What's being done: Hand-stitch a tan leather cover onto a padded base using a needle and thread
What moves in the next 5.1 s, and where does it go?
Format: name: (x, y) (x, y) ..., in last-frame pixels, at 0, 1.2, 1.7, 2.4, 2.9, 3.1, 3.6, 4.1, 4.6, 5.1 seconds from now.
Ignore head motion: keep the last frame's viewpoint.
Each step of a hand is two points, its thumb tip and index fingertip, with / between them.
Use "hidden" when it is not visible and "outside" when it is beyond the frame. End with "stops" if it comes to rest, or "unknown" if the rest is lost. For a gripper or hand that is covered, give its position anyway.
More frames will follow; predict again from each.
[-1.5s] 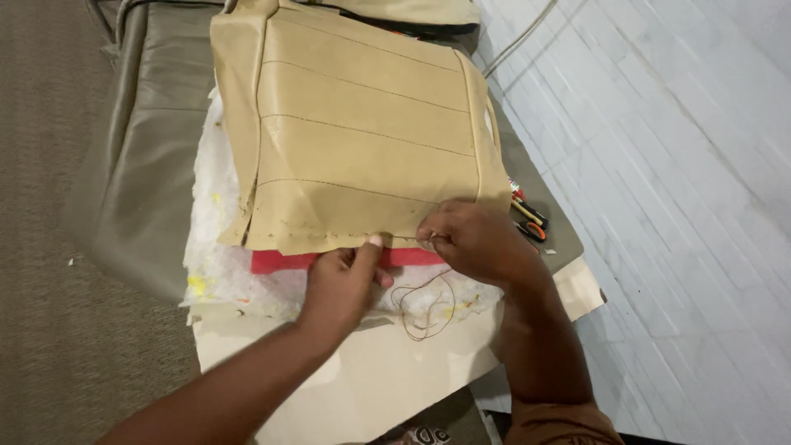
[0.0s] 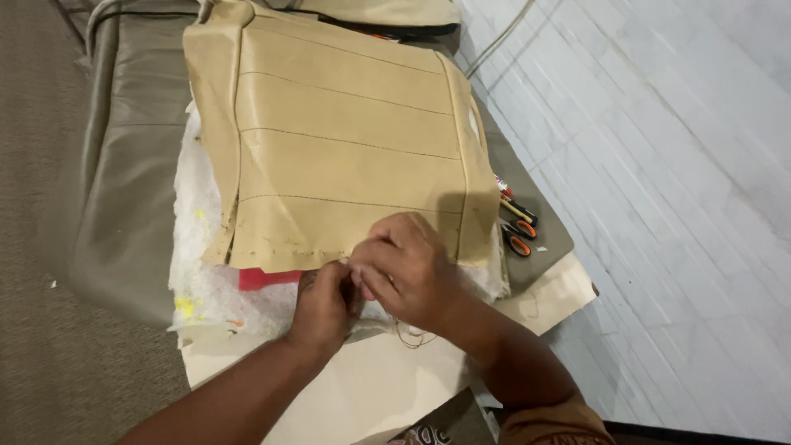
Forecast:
needle with brown thread: (351, 265) (381, 257) (455, 357) (430, 236) (447, 252) (448, 254) (449, 254) (436, 253) (424, 251) (408, 249)
left hand: (348, 264)/(362, 291) (365, 259)/(376, 294) (358, 253)/(373, 293) (382, 252)/(397, 270) (402, 258)/(408, 282) (413, 263)/(417, 283) (410, 259)/(419, 281) (405, 259)/(419, 277) (411, 260)/(420, 283) (407, 256)/(416, 283)
right hand: (353, 267)/(351, 264) (376, 272)/(390, 252) (455, 378)/(458, 385) (449, 240)/(435, 235) (465, 260)/(465, 259) (470, 256)/(469, 266) (471, 255)/(467, 255) (453, 256)/(452, 257) (437, 265)/(445, 249) (435, 263)/(433, 243)

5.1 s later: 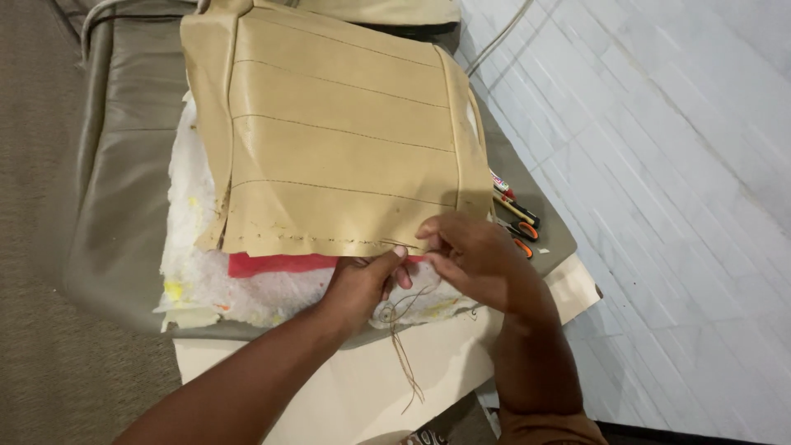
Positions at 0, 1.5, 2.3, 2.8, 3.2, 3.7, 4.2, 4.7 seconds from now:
needle with brown thread: (402, 244) (434, 331) (430, 363) (428, 247) (430, 248) (421, 248) (408, 247) (362, 292)
left hand: (402, 251)/(411, 279) (394, 247)/(403, 283) (393, 247)/(401, 290) (397, 253)/(404, 281) (394, 253)/(406, 283) (394, 251)/(405, 280) (396, 250)/(405, 283) (383, 262)/(386, 283)
right hand: (429, 258)/(427, 237) (430, 351)/(428, 336) (440, 379)/(424, 365) (448, 254)/(445, 251) (454, 252)/(447, 254) (441, 250)/(428, 248) (408, 247)/(410, 235) (340, 298)/(340, 299)

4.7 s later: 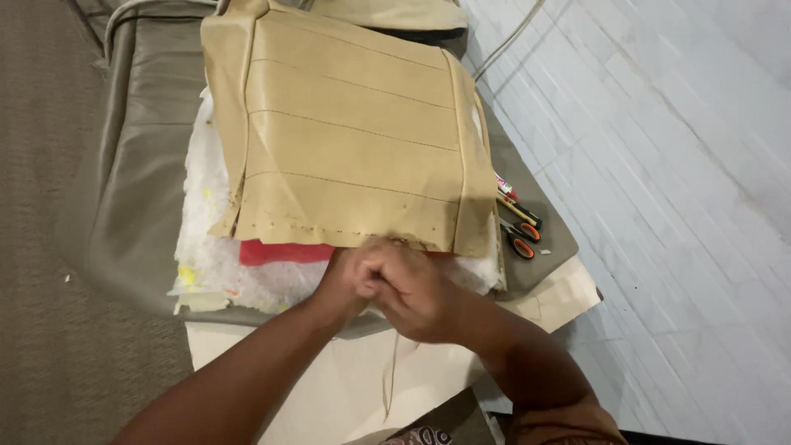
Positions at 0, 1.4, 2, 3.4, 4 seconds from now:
needle with brown thread: (371, 279) (419, 260) (398, 243) (409, 236) (412, 234)
left hand: (390, 256)/(393, 277) (382, 233)/(390, 257) (384, 234)/(394, 256) stops
right hand: (351, 284)/(350, 285) (419, 266)/(421, 267) (404, 249)/(413, 244) (412, 236)/(411, 233) (417, 237)/(418, 231)

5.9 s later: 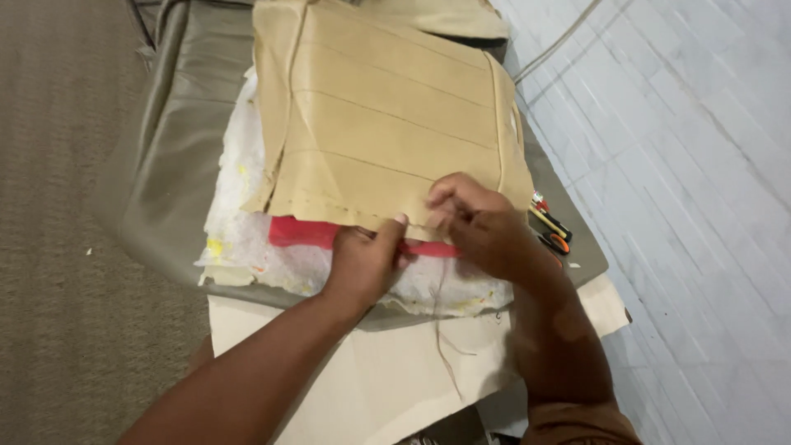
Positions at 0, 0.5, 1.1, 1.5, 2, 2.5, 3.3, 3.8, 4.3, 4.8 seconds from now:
needle with brown thread: (435, 219) (418, 292) (411, 244) (417, 238) (414, 318) (428, 225) (413, 224) (404, 223) (408, 219) (404, 229)
left hand: (401, 224)/(406, 252) (402, 221)/(413, 248) (392, 210)/(408, 257) (391, 212)/(406, 253) (393, 207)/(416, 245) (397, 244)/(400, 259) (374, 222)/(388, 239) (376, 220)/(387, 233) (377, 216)/(389, 231) (380, 215)/(396, 240)
right hand: (442, 216)/(431, 199) (424, 313)/(424, 313) (409, 236)/(409, 237) (418, 245)/(407, 236) (412, 328)/(418, 333) (444, 231)/(433, 227) (422, 228)/(419, 227) (415, 223)/(412, 225) (426, 226)/(432, 227) (407, 225)/(420, 222)

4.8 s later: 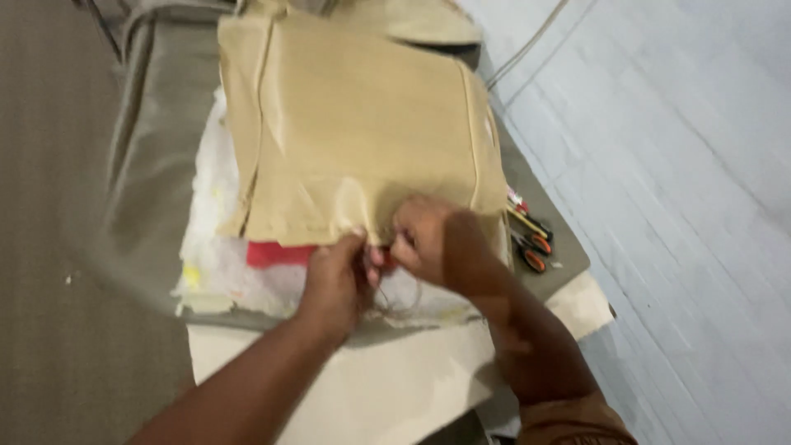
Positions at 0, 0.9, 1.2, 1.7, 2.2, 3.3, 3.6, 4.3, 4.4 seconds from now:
needle with brown thread: (388, 241) (387, 241) (373, 230) (357, 219) (362, 227) (370, 234) (421, 211) (380, 235) (379, 235)
left hand: (364, 227)/(381, 252) (368, 226)/(385, 253) (363, 226)/(376, 255) (371, 239)/(376, 271) (370, 229)/(381, 261) (367, 221)/(381, 261) (363, 229)/(380, 253) (357, 232)/(367, 243) (357, 230)/(369, 244)
right hand: (391, 237)/(403, 233) (386, 236)/(399, 236) (399, 238)/(404, 236) (367, 227)/(367, 208) (365, 223)/(366, 218) (374, 245)/(367, 242) (436, 203)/(424, 202) (370, 250)/(371, 221) (374, 244)/(374, 235)

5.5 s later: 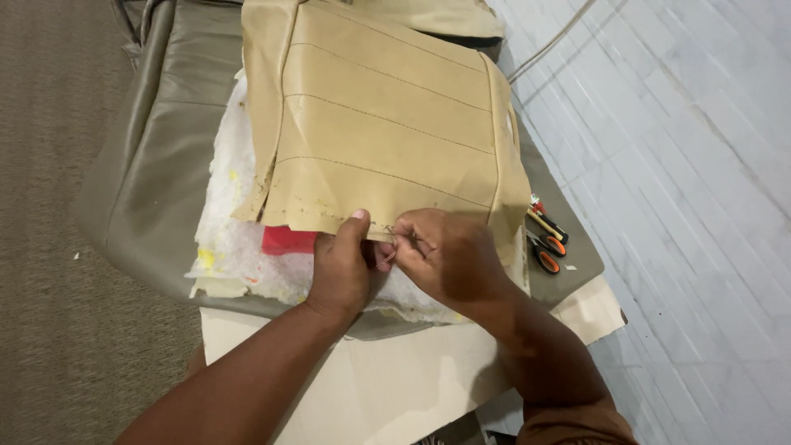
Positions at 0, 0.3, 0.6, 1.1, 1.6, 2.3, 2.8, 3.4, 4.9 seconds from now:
tan leather cover with padding: (384, 121) (385, 123) (388, 122) (388, 123) (392, 123) (389, 125) (392, 128) (364, 126) (383, 139)
needle with brown thread: (392, 242) (403, 343) (458, 376) (429, 223) (549, 184) (541, 211) (471, 284) stops
left hand: (371, 216)/(384, 240) (363, 213)/(389, 241) (360, 211)/(380, 243) (406, 241)/(398, 270) (398, 242)/(386, 269) (399, 248)/(394, 280) (266, 155)/(274, 175) (316, 216)/(257, 176) (420, 258)/(411, 254)
right hand: (396, 238)/(399, 243) (408, 341)/(411, 341) (458, 371)/(469, 376) (434, 229)/(425, 223) (539, 182)/(534, 155) (548, 205)/(548, 205) (527, 168)/(507, 191) (498, 152)/(483, 169) (492, 218)/(492, 210)

